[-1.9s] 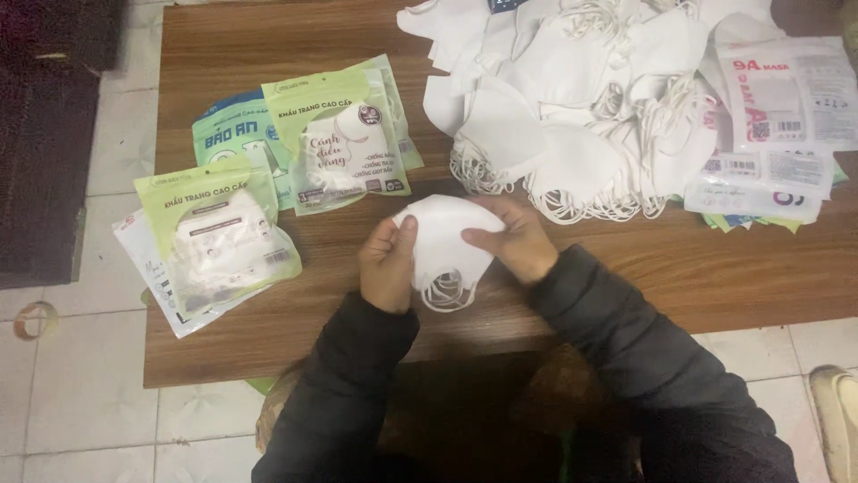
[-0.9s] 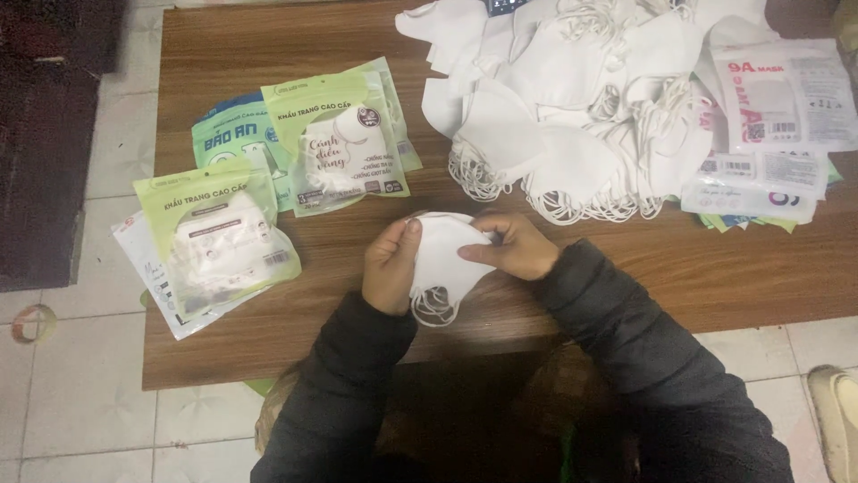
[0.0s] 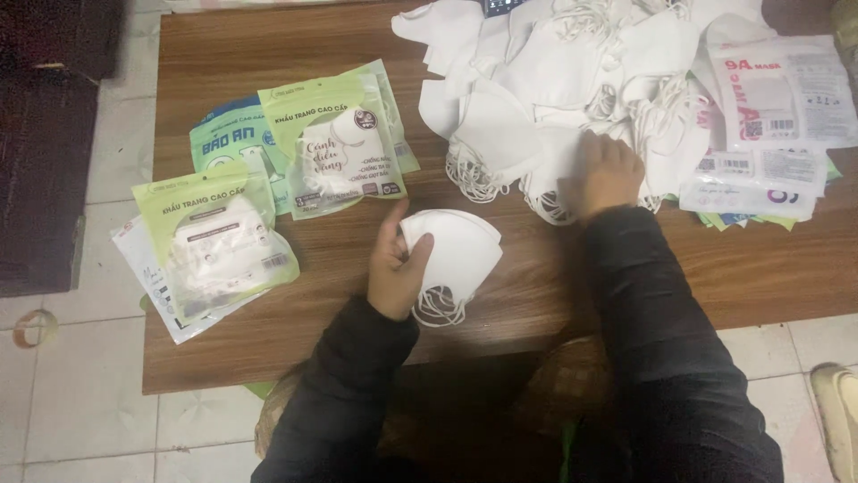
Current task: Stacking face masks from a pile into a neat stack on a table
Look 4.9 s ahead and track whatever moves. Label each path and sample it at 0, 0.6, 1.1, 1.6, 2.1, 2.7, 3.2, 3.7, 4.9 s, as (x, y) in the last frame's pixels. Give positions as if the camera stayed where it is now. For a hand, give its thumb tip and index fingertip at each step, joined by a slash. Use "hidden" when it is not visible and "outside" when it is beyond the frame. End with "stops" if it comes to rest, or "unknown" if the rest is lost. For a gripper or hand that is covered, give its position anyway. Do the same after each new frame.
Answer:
stack of white face masks: (454, 255) (450, 253) (452, 260) (452, 259) (451, 259) (437, 250) (445, 255) (448, 255) (438, 265)
white face mask: hidden hidden hidden hidden (557, 162) (545, 170) (452, 251) hidden hidden
white face mask: hidden hidden hidden hidden hidden hidden hidden (558, 169) (479, 219)
left hand: (427, 238)/(402, 201) (427, 240)/(405, 206) (429, 242)/(424, 217) (433, 242)/(435, 222) (433, 243)/(437, 224) (425, 231)/(428, 217) (410, 228)/(421, 226) (420, 230)/(426, 227) (413, 229)/(423, 230)
right hand: (570, 172)/(586, 136) (572, 179)/(585, 145) (574, 179)/(589, 154) (573, 180)/(588, 146) (582, 179)/(589, 144) (564, 152)/(572, 144) (464, 234)/(466, 227) (545, 187)/(576, 127) (486, 186)/(487, 177)

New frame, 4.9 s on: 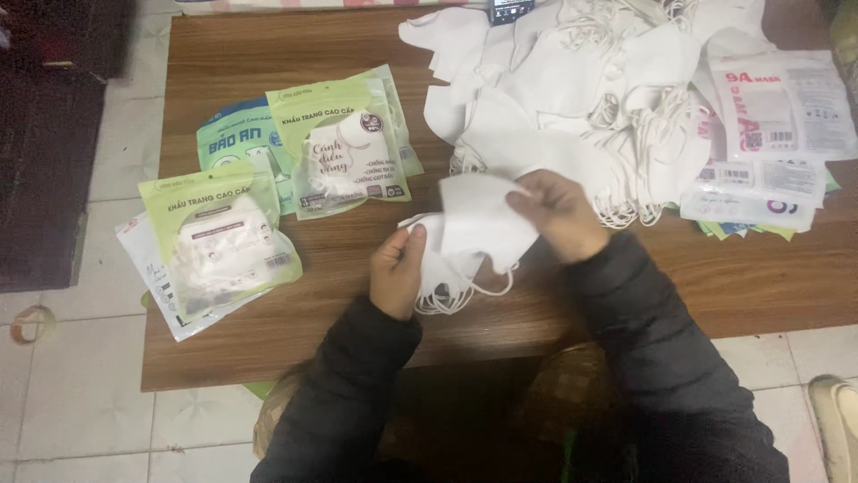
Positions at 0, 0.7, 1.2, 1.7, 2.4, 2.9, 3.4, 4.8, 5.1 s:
stack of white face masks: (442, 266) (449, 255) stops
white face mask: (485, 220) (451, 249) hidden hidden hidden hidden hidden hidden hidden
white face mask: hidden hidden hidden hidden (561, 179) (564, 178) (503, 194) hidden hidden
right hand: (493, 187)/(494, 180) (462, 235)/(464, 228) (570, 171)/(578, 142) (574, 184)/(587, 157) (579, 183)/(586, 167) (591, 166)/(598, 157) (522, 187)/(526, 157) (539, 179)/(537, 165) (544, 176)/(554, 159)

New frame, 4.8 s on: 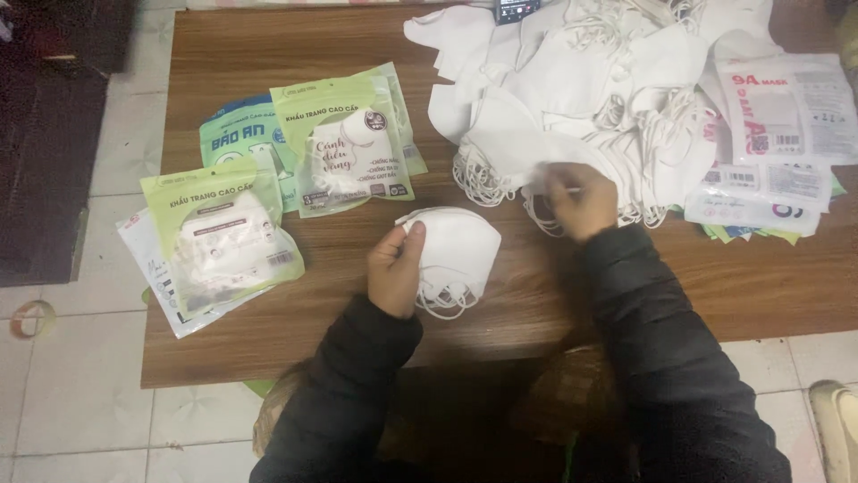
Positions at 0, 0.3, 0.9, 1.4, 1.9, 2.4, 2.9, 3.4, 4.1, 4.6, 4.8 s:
stack of white face masks: (454, 252) (456, 252) (456, 255) (463, 264) (457, 263) (443, 270) (445, 255) (447, 259) stops
white face mask: hidden hidden (507, 134) (504, 137) (510, 148) (451, 235) (450, 229) (458, 232) hidden hidden hidden
left hand: (421, 224)/(428, 222) (421, 225)/(427, 223) (423, 225)/(428, 224) (433, 234)/(439, 233) (428, 227)/(433, 226) (403, 216)/(412, 208) (416, 211)/(431, 209) (408, 213)/(424, 215) (426, 224)/(429, 221) (436, 227)/(437, 225) (434, 227)/(436, 226)
right hand: (544, 181)/(542, 166) (549, 177)/(559, 161) (520, 160)/(545, 146) (526, 162)/(542, 145) (549, 151)/(555, 132) (495, 216)/(490, 212) (490, 220)/(488, 216) (505, 209)/(497, 205) (501, 192)/(502, 194) (513, 166)/(541, 129) (516, 163)/(530, 140)

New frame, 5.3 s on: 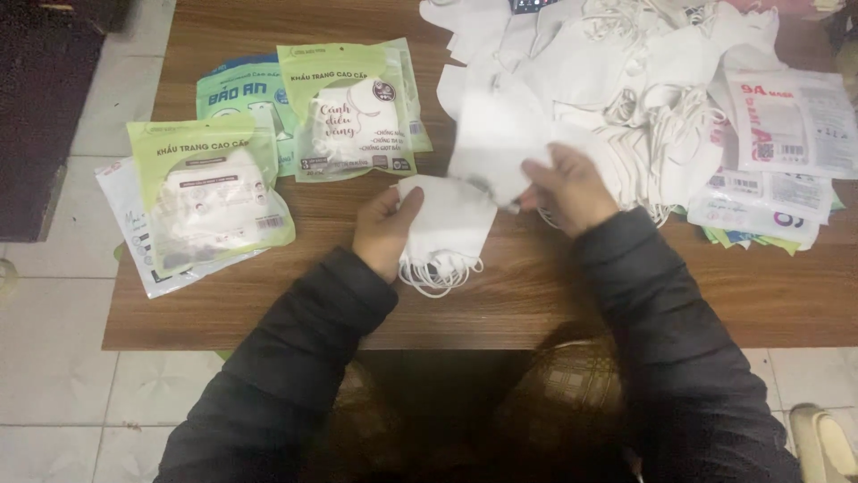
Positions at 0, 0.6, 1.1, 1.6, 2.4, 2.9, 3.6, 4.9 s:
stack of white face masks: (446, 228) (438, 227) (449, 242) (444, 235) (455, 230) (469, 250) (421, 249) (438, 256)
white face mask: (496, 145) (442, 216) hidden hidden hidden hidden hidden hidden
left hand: (424, 186)/(428, 192) (415, 189)/(415, 186) (402, 185)/(419, 185) (410, 187)/(428, 190) (446, 207)/(449, 198) (473, 238)/(467, 213) (386, 181)/(404, 197) (400, 183)/(420, 198)
right hand: (521, 165)/(529, 152) (494, 210)/(486, 172) (457, 247)/(472, 240) (439, 252)/(450, 232) (470, 211)/(453, 199) (467, 251)/(464, 215) (439, 272)/(425, 226) (462, 238)/(457, 191)

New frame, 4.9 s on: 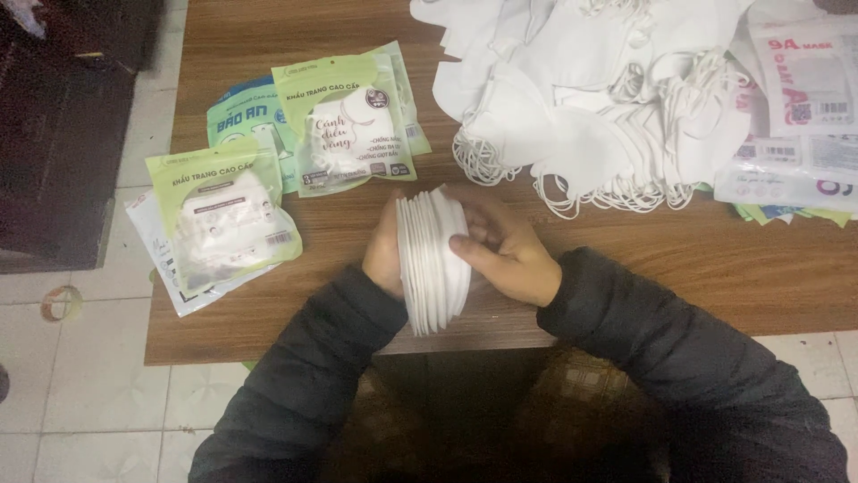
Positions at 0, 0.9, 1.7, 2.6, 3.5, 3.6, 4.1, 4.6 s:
left hand: (391, 190)/(418, 201) (402, 190)/(428, 202) (410, 191)/(438, 204) (419, 192)/(450, 204) (412, 196)/(435, 210) (413, 199)/(436, 216) (415, 197)/(438, 209) (422, 197)/(444, 207)
right hand: (449, 243)/(441, 195) (448, 249)/(436, 226) stops

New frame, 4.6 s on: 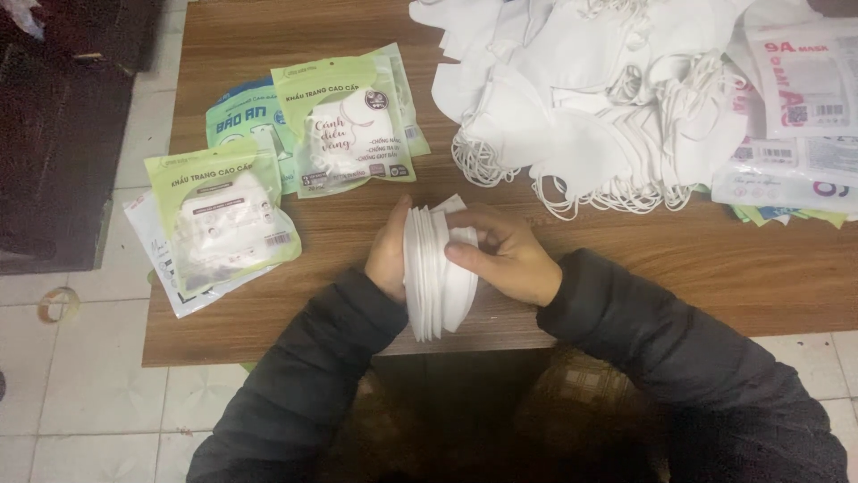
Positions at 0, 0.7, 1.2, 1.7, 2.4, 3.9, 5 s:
stack of white face masks: (438, 270) (440, 269) (441, 268) (443, 268) (444, 268) (484, 256) (509, 312)
small bunch of white face masks: hidden hidden hidden hidden hidden (487, 188) (542, 170)
left hand: (422, 199)/(443, 209) (415, 199)/(439, 211) (414, 200)/(437, 212) (414, 201)/(437, 213) (410, 203)/(434, 213) (465, 230)/(446, 200) (415, 249)/(393, 215)
right hand: (445, 253)/(436, 225) (447, 259)/(437, 229) (448, 252)/(437, 225) (445, 257)/(436, 228) (447, 247)/(432, 224) (508, 191)/(525, 139) (555, 130)/(560, 79)

